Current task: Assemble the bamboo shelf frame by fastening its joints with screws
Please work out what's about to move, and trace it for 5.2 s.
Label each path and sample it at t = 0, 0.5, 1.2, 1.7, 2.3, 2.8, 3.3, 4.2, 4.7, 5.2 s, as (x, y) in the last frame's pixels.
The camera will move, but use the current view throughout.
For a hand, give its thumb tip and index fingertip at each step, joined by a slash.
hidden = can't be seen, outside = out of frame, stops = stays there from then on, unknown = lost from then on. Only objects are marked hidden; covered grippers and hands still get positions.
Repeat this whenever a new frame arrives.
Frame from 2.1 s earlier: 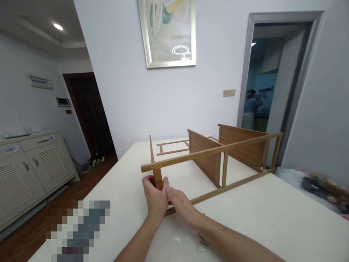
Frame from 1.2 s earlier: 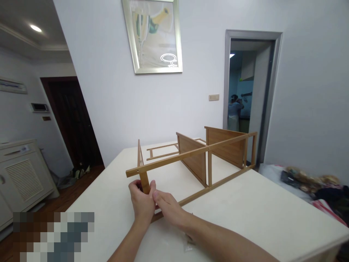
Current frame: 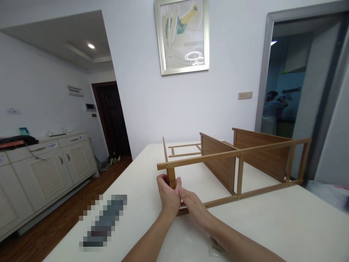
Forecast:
bamboo shelf panel: (166, 157) (165, 156) (165, 156) (166, 156) (165, 156) (163, 156) (165, 156) (163, 169) (163, 167) (165, 174)
right hand: (181, 188)/(170, 195) (180, 188)/(169, 192) (180, 188)/(169, 191) (179, 188)/(169, 193) (175, 180)/(173, 172) (167, 173)/(172, 180) (168, 172)/(170, 177) (166, 173)/(167, 174) (168, 173)/(169, 175) (178, 191)/(180, 181)

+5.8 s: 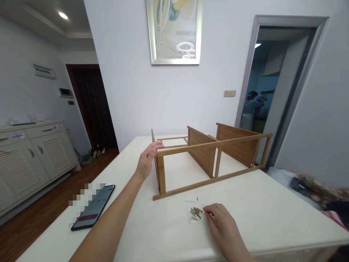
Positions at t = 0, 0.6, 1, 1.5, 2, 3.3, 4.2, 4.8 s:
right hand: (209, 209)/(204, 211) (205, 208)/(200, 211) (205, 208)/(201, 212) (201, 207)/(201, 211) (204, 207)/(203, 208) (203, 207)/(204, 211) (203, 207)/(203, 212) (201, 201)/(200, 206)

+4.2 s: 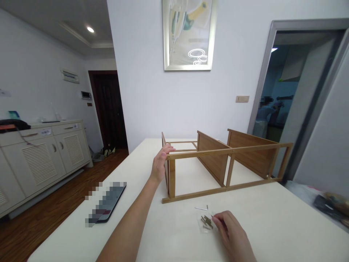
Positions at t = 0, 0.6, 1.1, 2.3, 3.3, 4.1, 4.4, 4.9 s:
brass-colored screw: (212, 216) (209, 211) (176, 171) (168, 157) stops
right hand: (215, 217)/(215, 222) (213, 210)/(212, 216) (180, 172)/(178, 176) (172, 157)/(169, 160) (171, 157)/(170, 162) stops

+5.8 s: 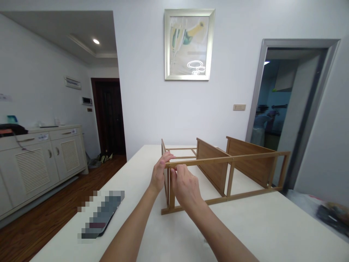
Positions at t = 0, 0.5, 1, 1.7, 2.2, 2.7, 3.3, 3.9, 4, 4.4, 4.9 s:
right hand: (173, 169)/(174, 173) (170, 166)/(169, 168) (171, 166)/(172, 171) (171, 166)/(171, 170) (172, 166)/(171, 171) (174, 169)/(174, 173) (170, 165)/(171, 171) (171, 166)/(169, 170) (171, 165)/(170, 169) (185, 177)/(190, 186) (215, 230)/(210, 235)

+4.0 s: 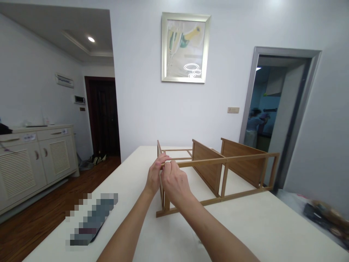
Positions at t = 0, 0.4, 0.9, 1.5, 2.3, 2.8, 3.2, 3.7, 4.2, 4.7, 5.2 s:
brass-colored screw: hidden hidden hidden hidden (206, 239) (174, 218) (167, 214) (165, 215) stops
right hand: (167, 166)/(165, 170) (180, 178)/(185, 187) (209, 231)/(205, 236) (213, 226)/(209, 229) (210, 238)/(210, 244) (180, 220)/(178, 225) (172, 214)/(168, 218) (171, 216)/(168, 220) (167, 215)/(165, 220) stops

